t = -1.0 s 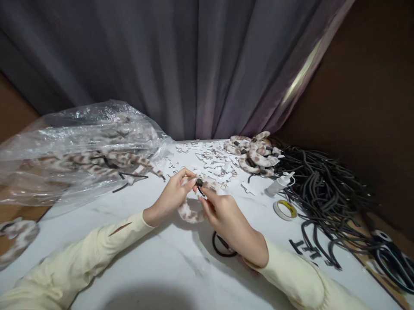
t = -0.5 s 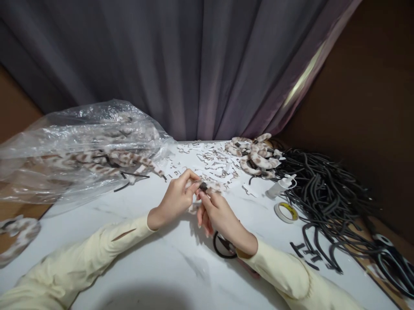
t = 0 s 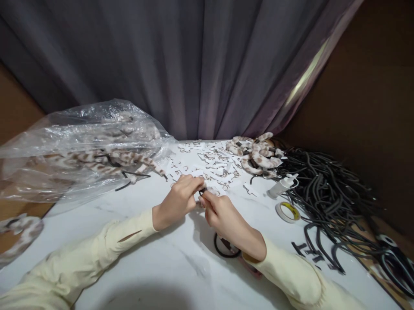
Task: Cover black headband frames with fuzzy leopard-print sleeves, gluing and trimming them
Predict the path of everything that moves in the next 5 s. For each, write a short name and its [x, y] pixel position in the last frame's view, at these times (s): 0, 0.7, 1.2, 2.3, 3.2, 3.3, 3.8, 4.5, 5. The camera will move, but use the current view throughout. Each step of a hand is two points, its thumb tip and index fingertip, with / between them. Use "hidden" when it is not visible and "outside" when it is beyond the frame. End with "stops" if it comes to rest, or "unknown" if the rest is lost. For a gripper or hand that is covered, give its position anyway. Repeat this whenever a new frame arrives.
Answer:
fuzzy leopard-print sleeve on black band: [201, 194] [203, 208] [205, 212] [206, 211] [207, 213] [207, 213] [207, 216] [199, 197] [204, 190]
left hand: [192, 187]/[203, 190] [200, 188]/[205, 193] [203, 189]/[210, 190] [202, 188]/[203, 190] [203, 190]/[205, 192] [202, 190]/[205, 193] [201, 192]/[212, 196] [200, 180]/[199, 183] [199, 181]/[199, 186]
right hand: [204, 201]/[205, 210] [213, 192]/[217, 202] [211, 194]/[213, 194] [210, 186]/[216, 191] [210, 185]/[214, 190] [211, 187]/[214, 191] [210, 194]/[208, 192] [203, 193]/[205, 206] [200, 193]/[206, 207]

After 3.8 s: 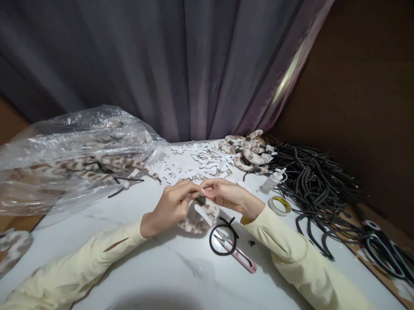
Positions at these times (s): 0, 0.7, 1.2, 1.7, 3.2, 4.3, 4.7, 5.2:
fuzzy leopard-print sleeve on black band: [199, 215] [191, 198] [196, 190] [195, 189] [196, 202] [197, 185] [196, 189] [194, 191]
left hand: [193, 192]/[203, 196] [192, 181]/[191, 184] [191, 182]/[191, 187] [188, 188]/[196, 188] [183, 189]/[196, 186] [199, 187]/[192, 203] [195, 190]/[185, 205] [194, 190]/[187, 200]
right hand: [201, 194]/[199, 192] [196, 193]/[198, 206] [193, 194]/[199, 207] [189, 192]/[191, 200] [197, 188]/[198, 190] [201, 186]/[197, 185] [202, 188]/[197, 185] [204, 190]/[195, 185]

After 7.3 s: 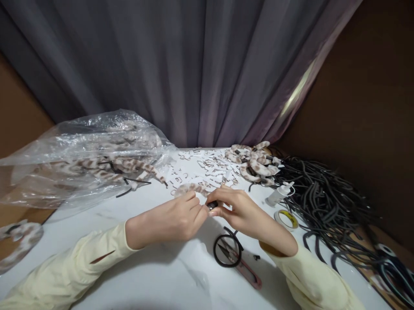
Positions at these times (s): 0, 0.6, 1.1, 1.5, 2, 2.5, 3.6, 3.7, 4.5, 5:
fuzzy leopard-print sleeve on black band: [202, 196] [205, 198] [208, 201] [191, 217] [199, 221] [211, 206] stops
left hand: [204, 212]/[198, 215] [212, 203]/[211, 204] [211, 205]/[209, 209] [209, 211]/[210, 222] [217, 212]/[218, 220] [219, 197]/[219, 202] [219, 207]/[214, 218] [218, 207]/[213, 218] [218, 204]/[215, 217] [219, 208]/[219, 212]
right hand: [210, 208]/[207, 208] [213, 207]/[203, 207] [211, 207]/[209, 180] [214, 217]/[200, 208] [217, 213]/[206, 189] [211, 218]/[210, 219] [218, 212]/[215, 217] [217, 211]/[215, 216] [225, 215]/[219, 213] [223, 215]/[217, 214]

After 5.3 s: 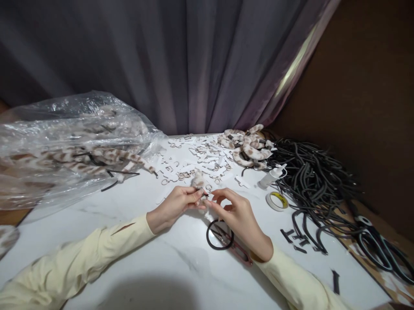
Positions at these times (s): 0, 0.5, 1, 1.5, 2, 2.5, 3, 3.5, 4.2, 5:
fuzzy leopard-print sleeve on black band: [199, 190] [201, 192] [201, 191] [202, 200] stops
small white glue bottle: [270, 177] [270, 177] [270, 177] [270, 177] [269, 173] [251, 194] [241, 203] stops
left hand: [209, 192]/[207, 200] [208, 192]/[207, 202] [209, 193]/[205, 206] [212, 200]/[209, 207] [211, 198]/[210, 204] [209, 198]/[210, 206] [210, 199]/[208, 207] [209, 201]/[208, 209] stops
right hand: [209, 201]/[211, 198] [215, 203]/[207, 202] [202, 202]/[202, 209] [276, 175]/[281, 184] [261, 178]/[265, 178] [248, 197]/[245, 191] [235, 208]/[235, 199] stops

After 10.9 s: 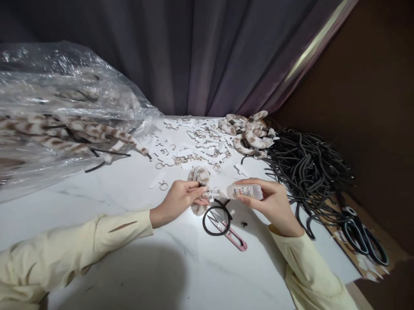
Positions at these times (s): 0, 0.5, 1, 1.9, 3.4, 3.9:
small white glue bottle: [245, 192] [247, 192] [246, 191] [244, 193] [247, 192] [267, 171]
right hand: [235, 194]/[236, 188] [237, 193]/[239, 187] [236, 194]/[237, 188] [235, 197]/[235, 189] [236, 195]/[237, 189] [276, 174]/[272, 173]

